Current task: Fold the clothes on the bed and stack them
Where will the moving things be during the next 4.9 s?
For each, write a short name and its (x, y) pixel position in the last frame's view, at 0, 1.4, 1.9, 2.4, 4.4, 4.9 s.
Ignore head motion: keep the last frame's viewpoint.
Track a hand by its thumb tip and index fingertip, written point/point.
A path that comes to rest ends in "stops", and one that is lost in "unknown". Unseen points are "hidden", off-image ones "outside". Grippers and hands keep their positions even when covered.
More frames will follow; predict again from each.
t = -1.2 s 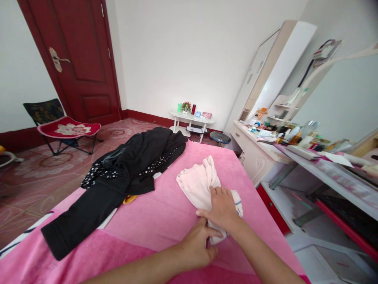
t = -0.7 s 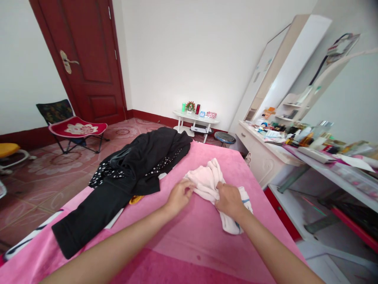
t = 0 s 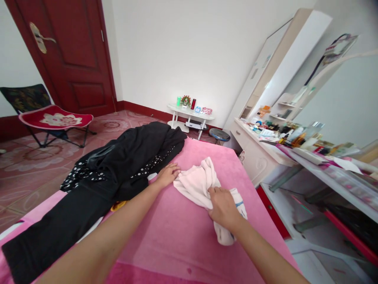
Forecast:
pale pink printed T-shirt: (204, 189) (212, 212) (213, 211) (214, 214) (202, 198) (199, 191)
left hand: (179, 171)/(180, 169) (190, 192)/(183, 176) (189, 196)/(184, 182) (189, 195)/(182, 181) (176, 187)/(177, 177) unknown
right hand: (214, 207)/(210, 194) (223, 183)/(226, 174) (214, 186)/(215, 182) (227, 193)/(229, 186) (238, 190)/(232, 194) (212, 186)/(210, 178)

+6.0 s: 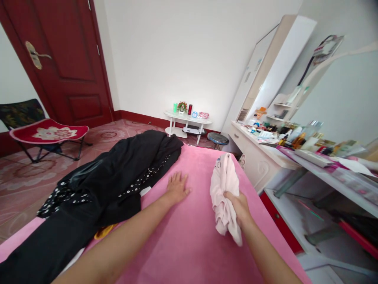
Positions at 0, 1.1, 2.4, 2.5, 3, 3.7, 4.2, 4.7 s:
pale pink printed T-shirt: (224, 193) (222, 156) (227, 162) stops
right hand: (226, 194)/(225, 189) (223, 161)/(218, 158) (213, 201)/(218, 191) unknown

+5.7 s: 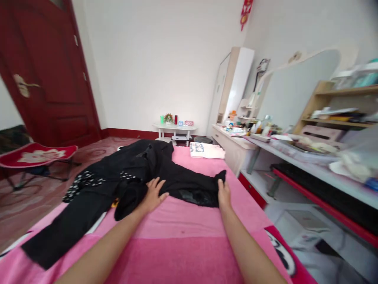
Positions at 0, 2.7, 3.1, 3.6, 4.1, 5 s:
black long-sleeved top: (174, 177) (174, 179) (174, 179) (174, 179) (176, 184) (189, 196)

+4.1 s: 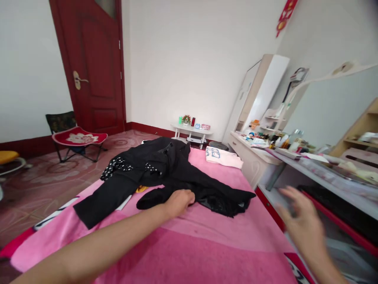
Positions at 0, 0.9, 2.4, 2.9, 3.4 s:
black long-sleeved top: (195, 183) (205, 197) (203, 214) (199, 196) (197, 203)
left hand: (189, 202)/(191, 206) (184, 179)/(189, 179) (197, 185)/(198, 184) (175, 145)/(177, 135) (159, 225)/(175, 211)

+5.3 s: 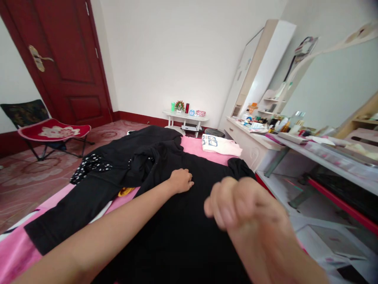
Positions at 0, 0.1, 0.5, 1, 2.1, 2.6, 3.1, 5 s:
black long-sleeved top: (192, 217) (192, 217) (200, 198) (189, 201) (181, 215) (188, 224) (197, 189) (202, 193)
right hand: (219, 233)/(211, 224) (216, 165)/(212, 167) (214, 163)/(216, 162) (207, 180)/(202, 181) (218, 226)/(206, 228) (246, 203)/(230, 198) (241, 152)/(243, 144) (240, 163)/(235, 159)

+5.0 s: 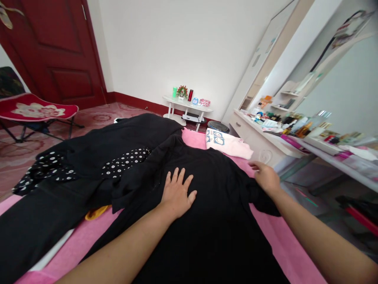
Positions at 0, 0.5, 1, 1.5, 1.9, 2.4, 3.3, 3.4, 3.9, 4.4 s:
black long-sleeved top: (207, 217) (208, 223) (202, 230) (195, 240) (185, 259) (189, 261) (191, 259) (194, 281) (181, 247) (187, 222)
left hand: (196, 192)/(192, 177) (196, 192)/(192, 177) (196, 192)/(192, 177) (195, 216)/(190, 191) (131, 183)/(140, 171) (180, 214)/(183, 201) (166, 265)/(162, 235) (168, 231)/(159, 211) (119, 128)/(123, 120) (174, 151)/(172, 139)
right hand: (256, 174)/(248, 167) (258, 196)/(257, 186) unknown

